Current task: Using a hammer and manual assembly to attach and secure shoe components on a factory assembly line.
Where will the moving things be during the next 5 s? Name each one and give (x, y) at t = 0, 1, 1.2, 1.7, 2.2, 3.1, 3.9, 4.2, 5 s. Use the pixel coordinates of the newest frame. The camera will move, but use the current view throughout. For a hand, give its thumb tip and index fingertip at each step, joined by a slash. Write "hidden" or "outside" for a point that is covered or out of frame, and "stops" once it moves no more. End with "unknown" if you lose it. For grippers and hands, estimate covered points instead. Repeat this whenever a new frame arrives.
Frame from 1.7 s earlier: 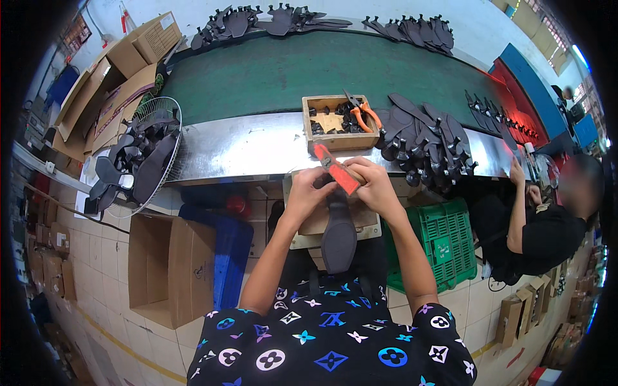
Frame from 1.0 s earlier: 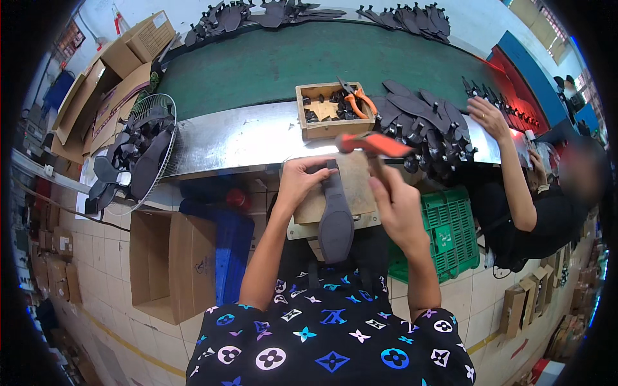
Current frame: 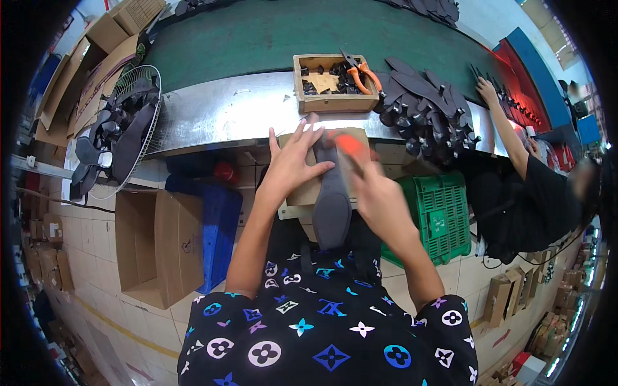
red-headed hammer with wooden handle: (354, 156) (343, 181) stops
dark high-heel shoe sole: (331, 198) (339, 327) (337, 329) (331, 254) (138, 87) (345, 311) (348, 293) (375, 263) (381, 304)
small black heel tip: (327, 143) (388, 296) (390, 306) (329, 183) (81, 114) (361, 267) (359, 239) (373, 197) (404, 251)
left hand: (333, 166)/(313, 117) (371, 312)/(374, 313) (363, 324)/(372, 323) (327, 202)/(315, 200) (89, 105)/(86, 94) (353, 294)/(378, 267) (361, 256)/(369, 247) (382, 209)/(383, 208) (406, 267)/(415, 260)
right hand: (358, 181)/(358, 166) (391, 303)/(379, 280) (390, 322)/(386, 289) (389, 238)/(386, 182) (409, 199)/(403, 199) (423, 217)/(413, 216) (420, 215)/(410, 214) (407, 270)/(389, 259) (362, 336)/(367, 315)

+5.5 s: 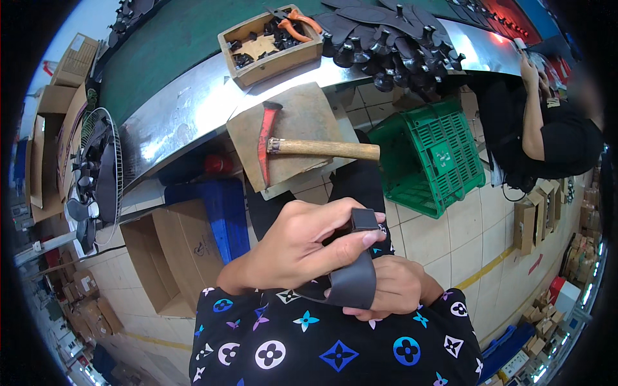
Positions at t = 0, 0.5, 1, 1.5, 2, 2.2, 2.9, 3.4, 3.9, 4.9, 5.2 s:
red-headed hammer with wooden handle: (295, 147) (295, 147) (295, 147) (295, 147) (295, 147) (295, 147) (379, 148) (411, 172) (470, 132) (308, 58) (279, 83)
dark high-heel shoe sole: (351, 283) (339, 284) (192, 121) hidden hidden hidden hidden hidden hidden hidden hidden
dark high-heel shoe sole: hidden hidden hidden hidden outside outside (286, 164) (294, 177) (294, 177) (291, 166) (297, 169)
small black heel tip: (363, 219) (343, 228) hidden hidden hidden hidden hidden hidden hidden hidden hidden
small black heel tip: hidden hidden hidden hidden hidden hidden hidden hidden (323, 107) (269, 106) (274, 106)
left hand: (359, 237)/(360, 239) (341, 248)/(365, 207) (112, 130)/(127, 121) (86, 124)/(79, 134) (199, 116)/(191, 93) (266, 69)/(219, 19) (277, 138)/(244, 117) (249, 55)/(248, 53) (307, 127)/(318, 130) (281, 110)/(269, 98) (278, 116)/(269, 104)
right hand: (348, 312)/(338, 302) (338, 310)/(341, 297) (342, 191)/(335, 162) (405, 99)/(403, 87) outside outside (376, 170)/(386, 181) (396, 177)/(393, 187) (380, 152)/(380, 117) (297, 103)/(299, 100) (285, 106)/(285, 97)

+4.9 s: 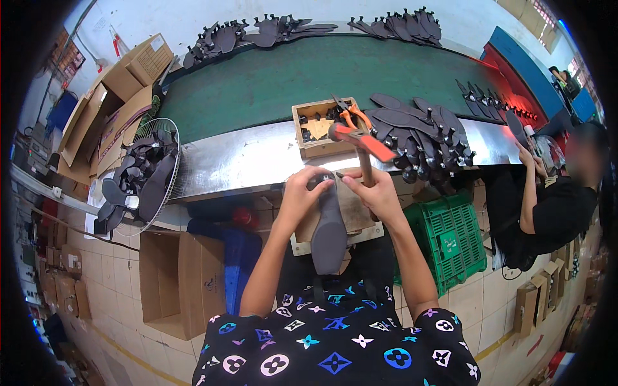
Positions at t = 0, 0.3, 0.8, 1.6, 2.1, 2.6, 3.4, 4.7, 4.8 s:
red-headed hammer with wooden handle: (362, 150) (335, 163) (313, 174) (312, 184) (348, 185) (341, 192) (343, 188) (361, 201) (400, 195)
dark high-heel shoe sole: (328, 230) (331, 233) (332, 235) (332, 235) (332, 232) (333, 232) (343, 281) (325, 241) (330, 229)
small black heel tip: (323, 179) (325, 179) hidden hidden (326, 182) (325, 182) (347, 237) (314, 188) (328, 185)
left hand: (331, 183)/(324, 172) (326, 188)/(321, 177) (324, 188)/(321, 172) (323, 189)/(321, 172) (322, 189)/(325, 177) (330, 202)/(300, 151) (343, 252)/(350, 240) (319, 195)/(324, 185) (330, 195)/(333, 183)
right hand: (347, 181)/(347, 179) (334, 181)/(335, 174) (339, 186)/(332, 175) (343, 188)/(331, 177) (353, 215)/(356, 196) (352, 220)/(353, 202) (361, 211)/(362, 185) (374, 226)/(384, 220) (392, 227)/(394, 229)

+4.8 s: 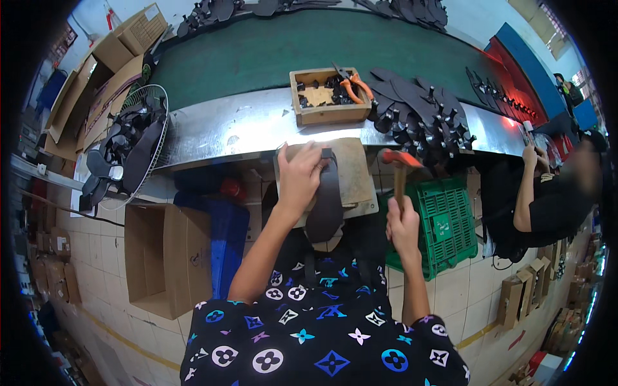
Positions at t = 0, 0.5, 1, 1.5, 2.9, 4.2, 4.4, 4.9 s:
red-headed hammer with wooden handle: (401, 170) (430, 168) (387, 182) (341, 169) (346, 164) (332, 180) (343, 189) (443, 243)
dark high-heel shoe sole: (325, 200) (338, 208) (346, 203) (359, 258) (460, 201) (452, 228) stops
dark high-heel shoe sole: hidden hidden hidden hidden hidden (271, 172) (300, 197) (323, 194)
small black heel tip: (326, 153) (326, 161) (333, 159) (352, 213) hidden hidden hidden hidden
left hand: (328, 164)/(332, 152) (328, 181)/(320, 157) (331, 182)/(323, 155) (350, 230)/(339, 227) (431, 254)/(458, 233) (298, 177)/(293, 165) (289, 167)/(298, 164) (332, 100)/(326, 88)
right hand: (390, 203)/(391, 205) (397, 223)/(402, 208) (386, 225)/(391, 226) (369, 192)/(374, 178) (459, 209)/(462, 201) (351, 196)/(355, 162) (361, 212)/(374, 200) (420, 241)/(414, 252)

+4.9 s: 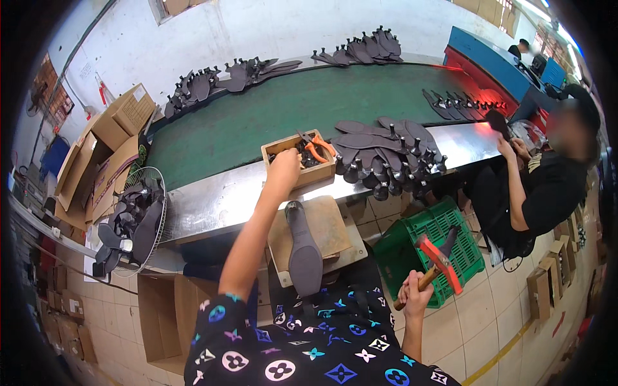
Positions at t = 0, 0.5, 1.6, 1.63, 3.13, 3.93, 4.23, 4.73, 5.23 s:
red-headed hammer with wooden handle: (435, 269) (408, 265) (396, 219) (392, 215) (399, 210) (312, 193) (311, 200) (332, 193) (385, 217)
dark high-heel shoe sole: (303, 251) (303, 251) (303, 251) (303, 251) (303, 251) (322, 261) (322, 262) stops
small black heel tip: hidden hidden hidden hidden (342, 241) (304, 214) (306, 214) (307, 215) (313, 214)
left hand: (303, 166)/(296, 156) (298, 161)/(292, 152) (306, 164)/(304, 156) (310, 166)/(308, 157) (335, 250)/(333, 246) (307, 221)/(302, 210) (308, 222)/(303, 210) (307, 224)/(306, 213) (316, 230)/(295, 193)
right hand: (411, 273)/(408, 285) (394, 270)/(393, 279) (373, 229)/(368, 223) (371, 225)/(366, 216) (349, 248)/(347, 240) (312, 215)/(311, 207) (317, 217)/(311, 208) (332, 228)/(332, 215) (355, 242)/(355, 222)

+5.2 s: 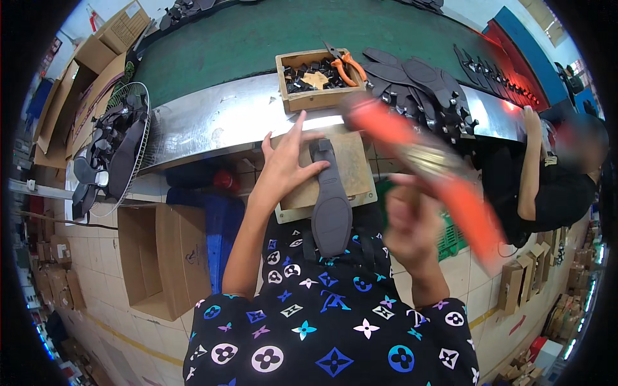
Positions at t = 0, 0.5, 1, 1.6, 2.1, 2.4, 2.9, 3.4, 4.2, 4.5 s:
red-headed hammer with wooden handle: (421, 169) (372, 153) (323, 175) (330, 177) (330, 177) (330, 177) (330, 177) (319, 199) (330, 217) (326, 212)
dark high-heel shoe sole: (330, 204) (330, 202) (347, 273) (351, 285) (345, 280) (174, 115) hidden hidden hidden hidden
small black heel tip: (324, 145) (321, 147) (347, 218) (361, 234) (354, 222) (109, 149) hidden hidden hidden hidden
work board with brown pad: (323, 176) (323, 176) (323, 176) (323, 176) (323, 176) (323, 176) (309, 169) (312, 182) (313, 191) (305, 193)
left hand: (325, 164)/(307, 116) (321, 166)/(315, 144) (349, 234)/(350, 242) (357, 250)/(366, 267) (352, 237)/(357, 248) (119, 136)/(122, 137) (212, 168)/(210, 172) (268, 194)/(276, 191) (274, 216)/(274, 206) (271, 215)/(273, 209)
right hand: (391, 194)/(395, 169) (379, 176)/(381, 153) (338, 193)/(331, 167) (375, 217)/(344, 235) (383, 218)/(333, 208) (372, 200)/(362, 180) (377, 179)/(367, 182) (366, 200)/(352, 207) (316, 237)/(328, 214) (314, 234)/(324, 212)

